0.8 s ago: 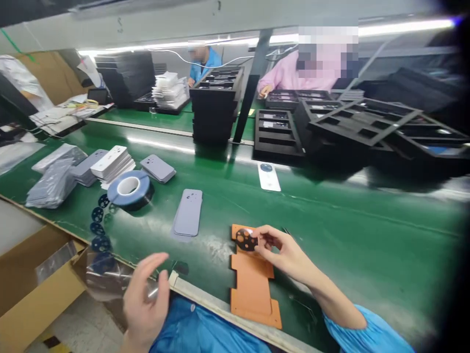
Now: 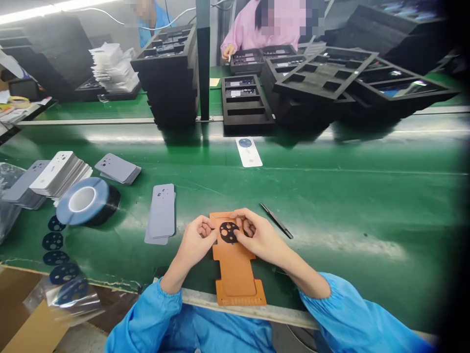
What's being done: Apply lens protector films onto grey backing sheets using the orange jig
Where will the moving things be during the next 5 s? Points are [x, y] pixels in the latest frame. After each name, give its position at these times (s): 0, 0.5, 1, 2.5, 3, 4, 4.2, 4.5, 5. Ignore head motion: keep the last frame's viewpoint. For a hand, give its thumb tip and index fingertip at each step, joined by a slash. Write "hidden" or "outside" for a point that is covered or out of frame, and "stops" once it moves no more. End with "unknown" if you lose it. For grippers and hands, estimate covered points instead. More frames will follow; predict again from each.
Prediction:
grey and white backing sheet: [163, 210] [163, 210] [163, 210] [163, 210] [161, 214] [233, 251] [235, 250] [234, 258] [232, 254]
left hand: [219, 231]/[213, 230] [219, 232]/[214, 230] [219, 231]/[214, 230] [212, 231]/[211, 230] [169, 249]/[172, 236] [242, 299]/[246, 288] [246, 304]/[250, 285] [241, 303]/[249, 287] [239, 300]/[247, 288]
right hand: [237, 231]/[230, 220] [238, 229]/[229, 218] [237, 229]/[228, 219] [244, 229]/[239, 214] [245, 226]/[238, 214] [253, 231]/[232, 219] [244, 236]/[235, 214] [243, 239]/[231, 223] [237, 239]/[226, 221]

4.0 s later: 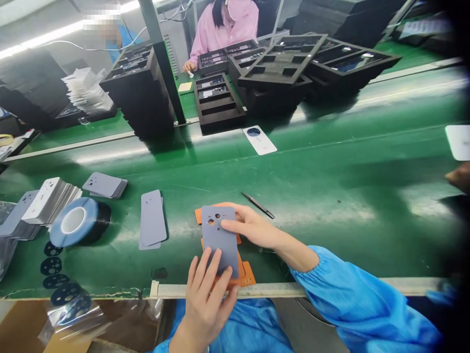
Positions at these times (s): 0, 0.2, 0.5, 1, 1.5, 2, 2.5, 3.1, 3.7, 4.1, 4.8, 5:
grey and white backing sheet: [220, 241] [223, 241] [224, 248] [224, 246] [223, 242] [234, 248] [209, 224] [202, 152] [214, 150] stops
round black lens protector film: hidden hidden hidden hidden hidden hidden [201, 205] [201, 143] [212, 142] stops
round black lens protector film: hidden hidden hidden hidden hidden hidden [79, 310] [79, 310] [115, 280] [123, 278] [202, 227] [214, 223]
clear strip of lens films from blue roll: [56, 280] [56, 280] [56, 280] [56, 280] [56, 280] [56, 280] [56, 280] [56, 280] [82, 281] [96, 271] [83, 274] [83, 274]
left hand: [229, 282]/[230, 272] [236, 287]/[236, 268] [232, 287]/[236, 271] [230, 285]/[235, 272] [234, 286]/[234, 272] [192, 266]/[195, 249] [164, 257]/[167, 240] [66, 329]/[41, 342] [105, 297]/[115, 288] [113, 293]/[117, 277] [145, 271]/[142, 264] [194, 233]/[194, 231]
right hand: [222, 217]/[210, 211] [220, 224]/[212, 207] [222, 227]/[209, 215] [221, 230]/[209, 214] [201, 257]/[202, 222] [218, 260]/[210, 230] [189, 228]/[190, 207] [185, 160]/[189, 153] [102, 284]/[93, 277] [100, 284]/[107, 280] [203, 223]/[207, 217] [219, 220]/[222, 215]

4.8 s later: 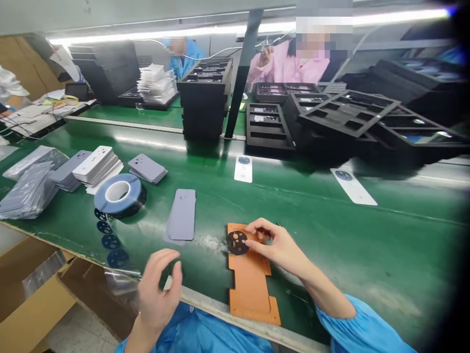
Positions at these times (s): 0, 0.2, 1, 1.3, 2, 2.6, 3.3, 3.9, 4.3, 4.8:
grey and white backing sheet: [182, 214] [182, 214] [182, 214] [182, 214] [182, 214] [181, 215] [243, 263] [240, 269] [239, 264] [251, 272]
round black lens protector film: [237, 242] [245, 243] [248, 244] [248, 245] [248, 245] [248, 243] hidden hidden hidden hidden
left hand: [177, 263]/[179, 256] [227, 245]/[227, 243] [237, 241]/[233, 243] [236, 242]/[233, 244] [235, 244]/[234, 245] [189, 239]/[190, 226] [256, 306]/[263, 290] [255, 316]/[266, 296] [256, 315]/[266, 297] [241, 298]/[243, 273]
right hand: [244, 239]/[246, 235] [255, 242]/[257, 238] [258, 243]/[259, 241] [259, 245]/[263, 244] [261, 242]/[265, 243] [262, 240]/[262, 240] [266, 239]/[252, 228] [260, 247]/[251, 230] [233, 273]/[235, 241] [258, 274]/[259, 252]

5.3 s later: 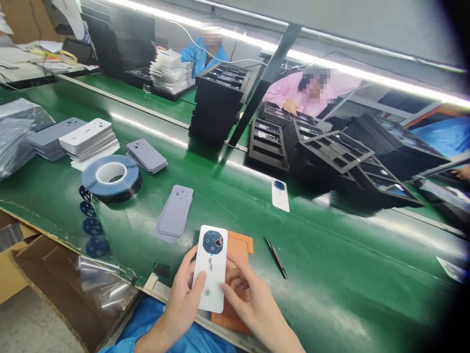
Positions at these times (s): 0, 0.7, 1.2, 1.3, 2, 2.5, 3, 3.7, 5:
grey and white backing sheet: [211, 268] [229, 171] [233, 174] stops
round black lens protector film: [213, 242] [229, 163] [233, 166] stops
round black lens protector film: [98, 246] [98, 246] [116, 242] [126, 246] [144, 261] [239, 252] [242, 249] stops
clear strip of lens films from blue roll: [93, 227] [93, 227] [108, 225] [116, 227] [118, 232] [97, 236] stops
left hand: [207, 267]/[198, 244] [110, 264]/[79, 251] [124, 261]/[121, 247] [132, 263]/[130, 249] [133, 268]/[113, 244] [216, 262]/[214, 258] [229, 247]/[225, 244] [229, 248]/[225, 246] [226, 250]/[226, 248]
right hand: [224, 281]/[221, 256] [227, 175]/[231, 173] [169, 210]/[166, 204] [146, 229]/[142, 220] [162, 258]/[153, 261] [247, 251]/[244, 252] [250, 247]/[249, 238] [250, 249]/[248, 238] [253, 250]/[254, 233]

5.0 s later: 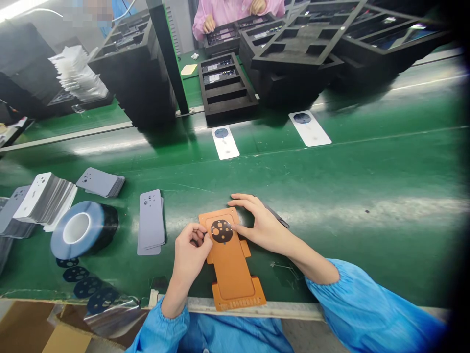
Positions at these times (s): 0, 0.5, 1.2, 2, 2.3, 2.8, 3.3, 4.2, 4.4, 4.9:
grey and white backing sheet: [151, 219] [152, 221] [215, 247] [227, 260] [228, 256] [222, 252] [225, 264] [199, 265] [190, 268] [223, 325]
round black lens protector film: [222, 230] [221, 232] [221, 232] hidden hidden hidden hidden [216, 240] stops
left hand: [208, 237]/[207, 236] [164, 241]/[153, 229] [209, 295]/[211, 269] [237, 299]/[240, 271] [240, 301]/[242, 272] [242, 303]/[241, 272] [211, 295]/[212, 268] [182, 273]/[184, 252] [172, 276]/[176, 257] [213, 280]/[217, 251]
right hand: [234, 224]/[229, 206] [234, 220]/[231, 201] [230, 229]/[221, 216] [233, 238]/[222, 223] [228, 241]/[220, 220] [203, 265]/[207, 229] [227, 273]/[223, 244] [229, 240]/[224, 231] [223, 230]/[218, 223] [219, 228]/[220, 227]

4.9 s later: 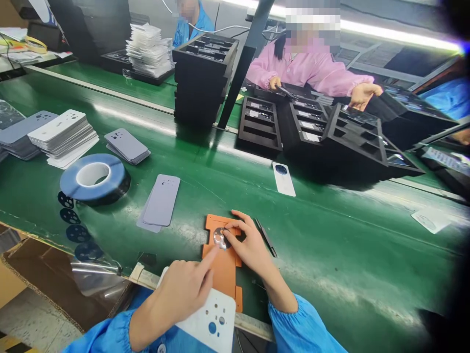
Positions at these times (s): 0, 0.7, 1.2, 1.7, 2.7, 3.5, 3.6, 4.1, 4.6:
grey and white backing sheet: [202, 314] [204, 302] [203, 303] [201, 302] [209, 278] [225, 256] [224, 257] [218, 248] [221, 256]
left hand: [207, 271]/[216, 249] [211, 264]/[214, 239] [210, 261]/[215, 239] [208, 261]/[213, 238] [204, 247]/[208, 237] [213, 298]/[225, 278] [213, 298]/[225, 278] [212, 296]/[222, 280] [211, 299]/[222, 268]
right hand: [225, 230]/[225, 230] [227, 228]/[227, 225] [225, 222]/[229, 221] [214, 225]/[224, 222] [228, 264]/[217, 250] [239, 242]/[235, 222] [232, 249]/[230, 225] [199, 249]/[214, 223] [223, 264]/[228, 243]

